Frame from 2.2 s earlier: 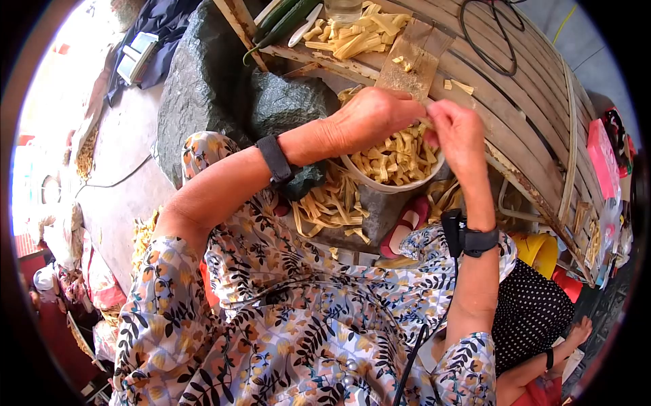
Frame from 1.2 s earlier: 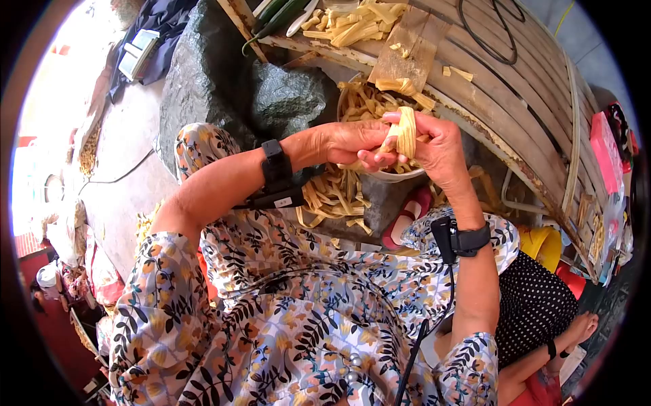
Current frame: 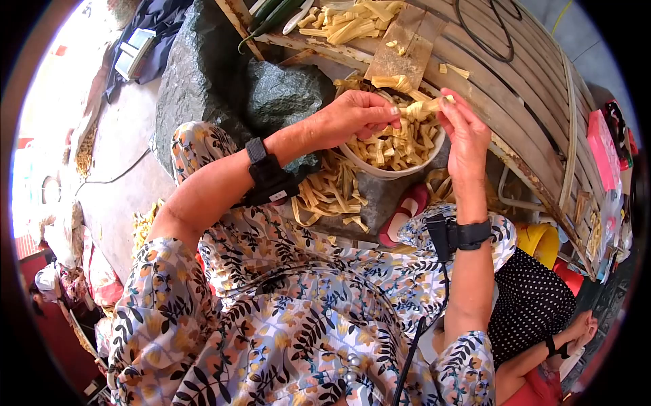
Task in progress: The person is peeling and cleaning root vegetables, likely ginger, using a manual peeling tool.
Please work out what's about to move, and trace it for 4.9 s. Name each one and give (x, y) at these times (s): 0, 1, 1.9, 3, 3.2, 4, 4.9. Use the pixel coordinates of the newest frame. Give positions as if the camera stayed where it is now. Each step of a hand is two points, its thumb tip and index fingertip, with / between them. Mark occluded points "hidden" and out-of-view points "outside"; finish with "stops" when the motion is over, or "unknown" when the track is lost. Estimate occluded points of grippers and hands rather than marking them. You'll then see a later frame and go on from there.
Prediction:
long pale yellow strip: (412, 111) (408, 36) (401, 53) (402, 103) (403, 102) (414, 131) (424, 94)
left hand: (395, 108)/(395, 127) (388, 33)/(386, 41) (388, 60)/(388, 69) (388, 106)/(384, 103) (391, 103)/(394, 99) (408, 109)/(408, 104) (406, 81)/(414, 92)
right hand: (446, 102)/(441, 97) (448, 45)/(444, 47) (424, 75)/(421, 79) (431, 99)/(422, 92) (428, 101)/(422, 94) (405, 138)/(395, 134) (414, 91)/(425, 75)

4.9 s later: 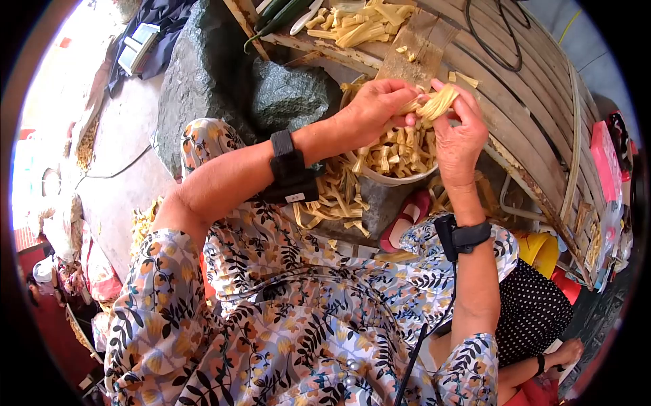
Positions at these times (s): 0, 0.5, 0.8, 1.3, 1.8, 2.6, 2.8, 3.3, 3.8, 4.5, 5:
long pale yellow strip: (435, 105) (421, 97) (433, 106) (429, 109) (416, 114) (424, 77) (424, 52) (429, 31) (394, 29) (391, 71) (395, 92)
left hand: (418, 91)/(425, 101) (419, 102)/(411, 105) (419, 107)/(418, 124) (412, 112)/(406, 130) (405, 113)/(399, 127) (405, 69)/(397, 86) (408, 53)/(404, 65) (413, 26)/(410, 31) (387, 35)/(387, 45) (382, 72)/(378, 79) (395, 101)/(391, 109)
right hand: (425, 101)/(436, 85) (423, 108)/(424, 102) (472, 100)/(471, 93) (453, 97)/(447, 102) (427, 112)/(424, 108) (452, 75)/(446, 71) (456, 55)/(451, 52) (461, 37)/(456, 40) (435, 93)/(428, 101) (377, 129)/(383, 127) (422, 112)/(427, 115)

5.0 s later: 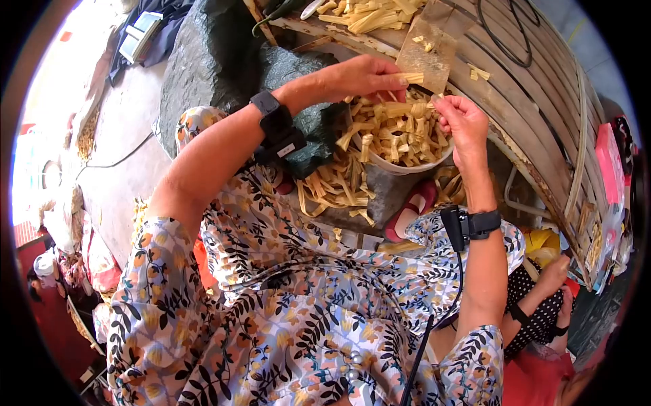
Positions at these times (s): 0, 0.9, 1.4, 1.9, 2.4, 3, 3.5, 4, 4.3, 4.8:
long pale yellow strip: (409, 78) (409, 72) (382, 61) (386, 63) (433, 96) (433, 96) (456, 79) (437, 99) (443, 82) (437, 76)
left hand: (409, 87)/(404, 95) (421, 97)/(421, 110) (383, 82)/(375, 94) (385, 88)/(379, 101) (422, 103)/(420, 103) (417, 89)/(424, 80) (426, 71)/(424, 91) (437, 103)/(445, 120) (430, 69)/(436, 74) (428, 80)/(425, 83)
right hand: (435, 100)/(439, 103) (456, 89)/(452, 95) (392, 138)/(392, 141) (387, 143)/(387, 131) (457, 92)/(453, 85) (446, 92)/(439, 100) (498, 125)/(442, 90) (426, 108)/(428, 78) (439, 82)/(440, 75) (443, 88)/(443, 79)

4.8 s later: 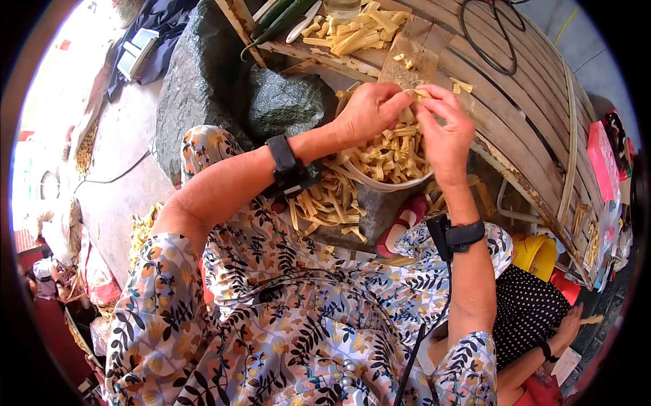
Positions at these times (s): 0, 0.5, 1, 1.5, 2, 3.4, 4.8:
long pale yellow strip: (415, 94) (422, 109) (412, 110) (417, 65) (423, 37) (412, 100) (414, 110)
left hand: (407, 99)/(405, 102) (403, 107)/(401, 127) (398, 103)/(391, 123) (398, 59)/(397, 73) (408, 31)/(404, 41) (394, 97)/(395, 96) (402, 96)/(404, 106)
right hand: (421, 106)/(421, 97) (451, 98)/(447, 96) (427, 105)/(423, 101) (450, 70)/(442, 70) (453, 44)/(451, 43) (448, 101)/(442, 89) (406, 107)/(406, 104)

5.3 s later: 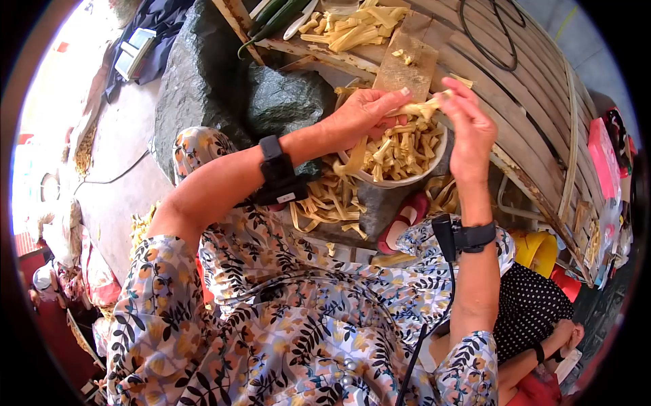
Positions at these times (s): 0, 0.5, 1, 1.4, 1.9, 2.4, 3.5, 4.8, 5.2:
long pale yellow strip: (415, 110) (406, 110) (412, 100) (417, 56) (421, 30) (402, 48) (410, 115) (424, 106) (415, 104)
left hand: (409, 96)/(410, 114) (404, 109)/(401, 127) (397, 94)/(392, 112) (398, 54)/(396, 64) (406, 28)/(399, 36) (394, 53)/(402, 56) (404, 114)/(415, 135) (412, 106)/(415, 122) (407, 103)/(407, 121)
right hand: (446, 100)/(442, 91) (411, 106)/(406, 102) (431, 95)/(427, 92) (450, 57)/(446, 65) (451, 35)/(448, 40) (435, 81)/(428, 89) (397, 120)/(396, 103) (458, 99)/(454, 94) (425, 103)/(422, 99)

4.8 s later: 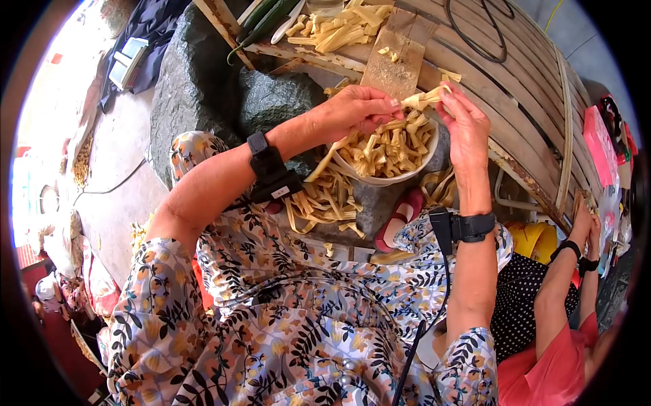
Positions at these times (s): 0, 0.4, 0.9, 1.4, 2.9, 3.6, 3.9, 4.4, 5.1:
long pale yellow strip: (411, 101) (401, 100) (391, 96) (401, 76) (377, 58) (379, 137) (390, 133) (364, 161) (376, 138)
left hand: (398, 102)/(402, 118) (393, 99)/(394, 117) (384, 97)/(388, 110) (388, 76)/(390, 94) (378, 60)/(385, 71) (383, 109)/(390, 126) (385, 105)/(394, 117) (363, 154)/(370, 165) (365, 135)/(366, 129)
right hand: (445, 92)/(442, 87) (411, 98)/(408, 95) (433, 88)/(431, 87) (442, 72)/(438, 70) (410, 109)/(414, 100) (378, 141)/(369, 140) (393, 127)/(386, 125) (378, 156)/(369, 150) (380, 116)/(379, 117)

